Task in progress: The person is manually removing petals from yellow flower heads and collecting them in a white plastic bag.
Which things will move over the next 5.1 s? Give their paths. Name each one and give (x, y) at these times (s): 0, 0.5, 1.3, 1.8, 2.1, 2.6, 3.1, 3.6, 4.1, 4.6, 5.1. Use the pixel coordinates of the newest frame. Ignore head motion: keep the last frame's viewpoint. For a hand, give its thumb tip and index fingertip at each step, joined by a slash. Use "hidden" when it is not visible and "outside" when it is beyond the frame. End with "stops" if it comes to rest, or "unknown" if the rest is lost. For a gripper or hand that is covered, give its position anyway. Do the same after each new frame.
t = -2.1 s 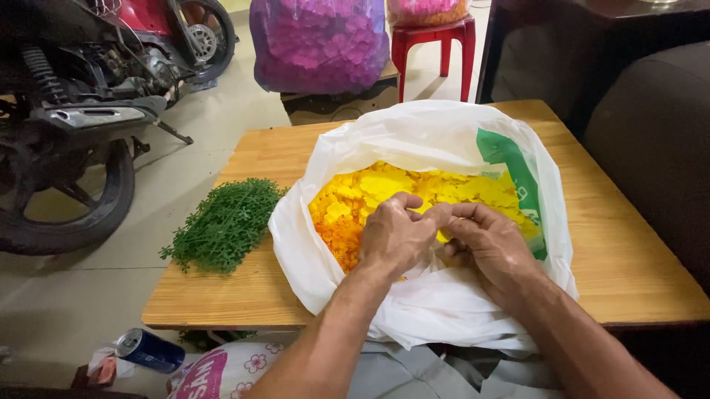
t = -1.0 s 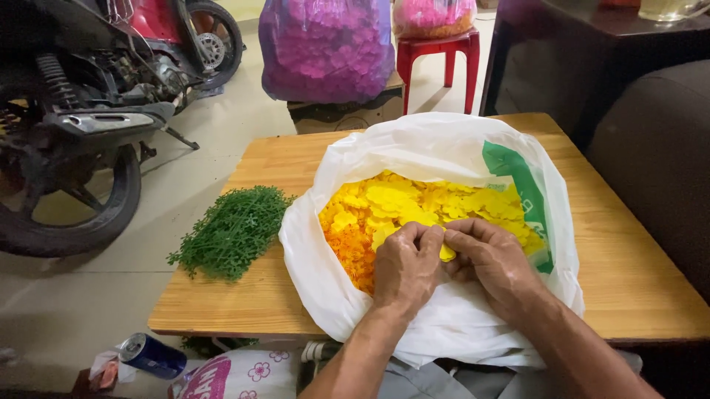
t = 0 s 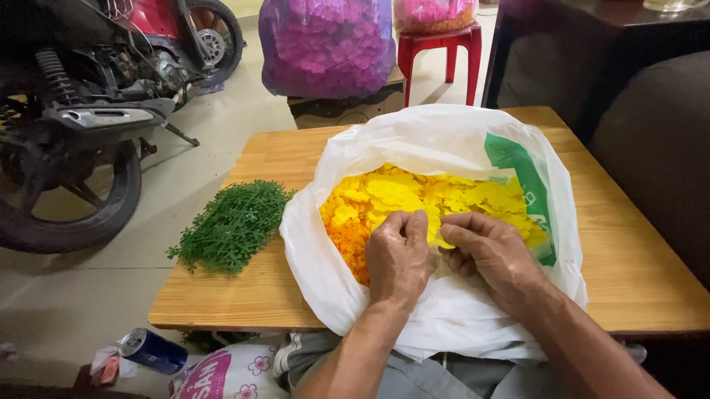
stack of yellow petals: (439, 235) (443, 239) (439, 238) (444, 237) (448, 239) (452, 237) (454, 235) (453, 233) (455, 238) hidden hidden
left hand: (416, 208)/(423, 232) (430, 207)/(433, 238) (399, 181)/(408, 214) (383, 159)/(370, 163) (437, 214)/(433, 220) (403, 157)/(395, 183) (412, 176)/(412, 180) (400, 147)/(396, 146) (457, 229)/(448, 247) (391, 167)/(384, 168) (385, 233)/(382, 219)
right hand: (441, 229)/(439, 225) (442, 230)/(446, 235) (437, 232)/(446, 242) (441, 227)/(448, 238) (442, 225)/(449, 236) (440, 224)/(444, 232) (443, 223)/(446, 230) (445, 223)/(448, 230) (462, 211)/(458, 219) (464, 207)/(447, 222) (457, 211)/(446, 221)

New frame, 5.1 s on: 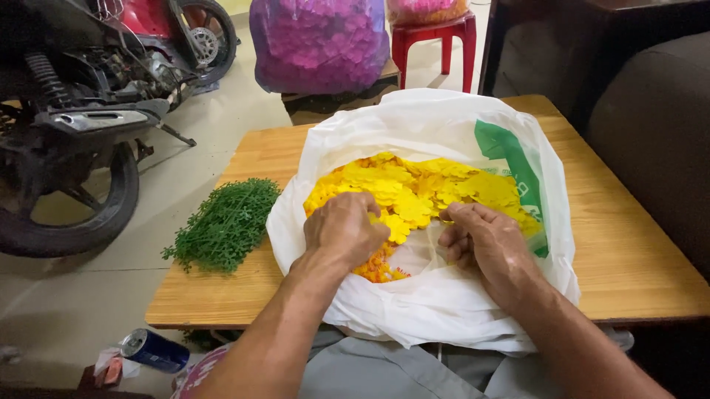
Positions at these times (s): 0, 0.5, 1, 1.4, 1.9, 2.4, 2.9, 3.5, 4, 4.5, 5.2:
stack of yellow petals: (394, 229) (394, 229) (409, 229) (429, 225) (431, 225) (433, 224) (430, 230) (434, 228) (433, 230) (441, 221) (436, 233)
left hand: (378, 229)/(376, 215) (378, 169)/(354, 153) (401, 225)/(399, 232) (418, 210)/(416, 231) (392, 186)/(397, 217) (393, 174)/(388, 182) (409, 201)/(410, 226) (398, 182)/(388, 187) (419, 219)/(415, 230) (432, 244)/(406, 236) (429, 226)/(424, 237)
right hand: (450, 206)/(440, 216) (447, 206)/(441, 218) (445, 206)/(439, 218) (435, 221)/(433, 228) (433, 222)/(434, 224) (434, 218)/(434, 222) (433, 226)/(430, 222) (434, 221)/(432, 219) (436, 228)/(432, 218) (447, 220)/(445, 214) (438, 220)/(428, 220)

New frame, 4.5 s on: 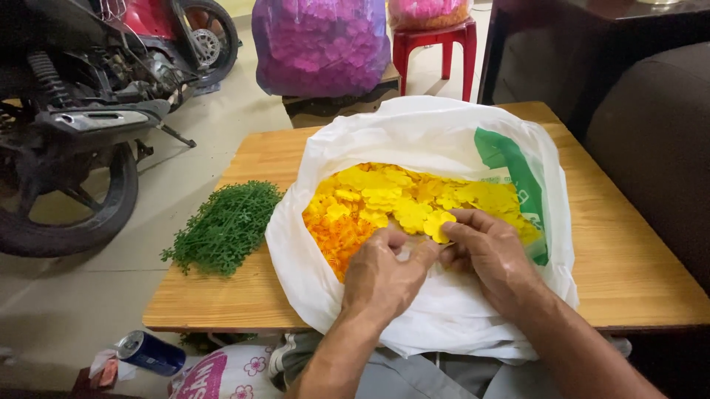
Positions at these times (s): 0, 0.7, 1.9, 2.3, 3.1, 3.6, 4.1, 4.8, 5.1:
stack of yellow petals: (439, 226) (434, 238) (432, 242) (431, 240) (429, 241) (432, 238) (427, 233) (422, 239) (402, 233)
left hand: (430, 249)/(405, 240) (427, 231)/(423, 242) (428, 241)/(418, 243) (411, 221)/(419, 241) (373, 168)/(370, 170) (418, 227)/(415, 242) (384, 181)/(383, 190) (411, 217)/(407, 241) (385, 211)/(389, 234)
right hand: (445, 224)/(443, 219) (437, 225)/(426, 225) (432, 226)/(424, 227) (428, 231)/(424, 227) (429, 234)/(428, 228) (433, 225)/(427, 226) (430, 229)/(429, 226) (425, 234)/(422, 228) (403, 227)/(400, 221)

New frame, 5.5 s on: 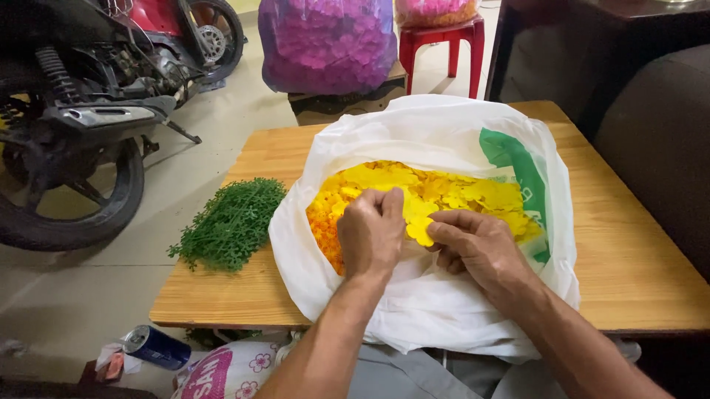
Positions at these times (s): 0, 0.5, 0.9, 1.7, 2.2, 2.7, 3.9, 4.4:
stack of yellow petals: (422, 231) (425, 232) (432, 237) (432, 237) (453, 220) (450, 224) (436, 230) (435, 232)
left hand: (391, 186)/(398, 215) (384, 178)/(386, 187) (425, 221)/(416, 232) (395, 174)/(391, 199) (421, 220)/(419, 226) (402, 220)/(397, 220) (413, 206)/(412, 228) (404, 184)/(399, 200)
right hand: (429, 229)/(429, 222) (432, 229)/(430, 224) (438, 227)/(434, 222) (434, 230)/(434, 224) (465, 215)/(464, 211) (460, 218)/(460, 215) (439, 225)/(446, 220) (439, 226)/(440, 221)

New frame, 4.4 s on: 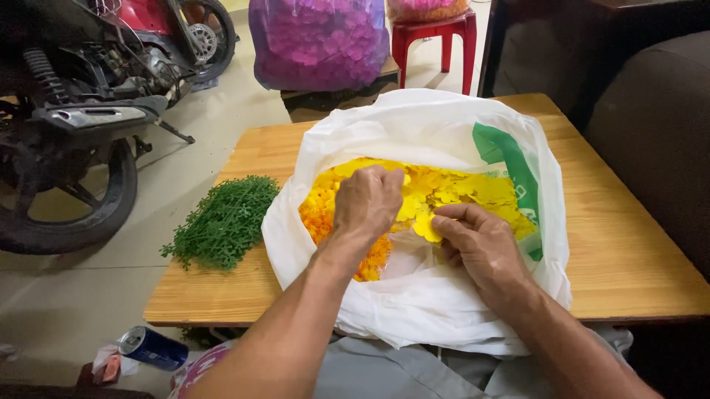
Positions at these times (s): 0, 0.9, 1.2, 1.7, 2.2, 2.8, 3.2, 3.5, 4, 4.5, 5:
stack of yellow petals: (428, 226) (435, 232) (439, 231) (441, 225) (417, 203) (413, 221) (416, 217) (422, 216) (422, 229) (426, 227) (442, 221)
left hand: (396, 179)/(392, 195) (418, 202)/(413, 230) (429, 197)/(419, 235) (384, 185)/(383, 228) (371, 179)/(377, 225) (376, 159)/(381, 204) (381, 172)/(375, 188) (366, 172)/(344, 155) (399, 186)/(394, 223) (378, 157)/(369, 163) (407, 201)/(394, 204)
right hand: (432, 220)/(433, 215) (429, 217)/(428, 225) (435, 216)/(436, 226) (431, 212)/(438, 223) (407, 188)/(419, 196) (400, 206)/(409, 214) (411, 207)/(419, 216) (415, 206)/(424, 217) (410, 208)/(415, 219) (414, 205)/(419, 218) (433, 200)/(432, 210)

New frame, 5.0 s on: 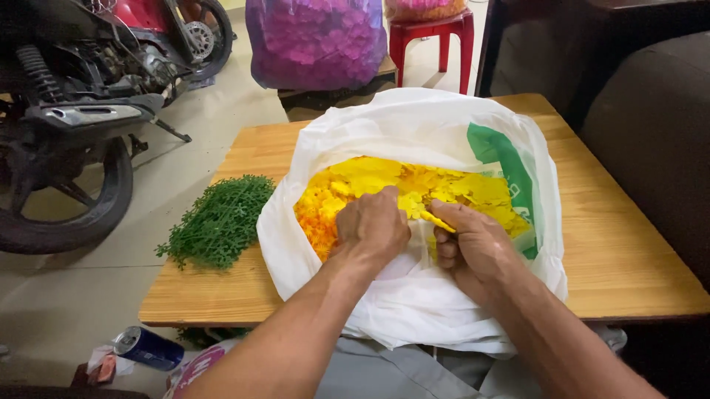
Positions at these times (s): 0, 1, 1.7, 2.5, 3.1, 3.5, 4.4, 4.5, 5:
stack of yellow petals: (438, 222) (436, 223) (438, 223) (439, 223) (464, 215) stops
left hand: (404, 201)/(391, 204) (415, 219)/(391, 215) (420, 206)/(408, 199) (413, 221)/(412, 218) (439, 184)/(439, 166) (406, 214)/(412, 208) (379, 185)/(376, 167) (378, 193)/(378, 174) (392, 215)/(390, 215)
right hand: (430, 201)/(428, 211) (430, 202)/(430, 212) (430, 202)/(427, 210) (430, 203)/(431, 212) (454, 200)/(457, 213) (452, 200)/(455, 214) stops

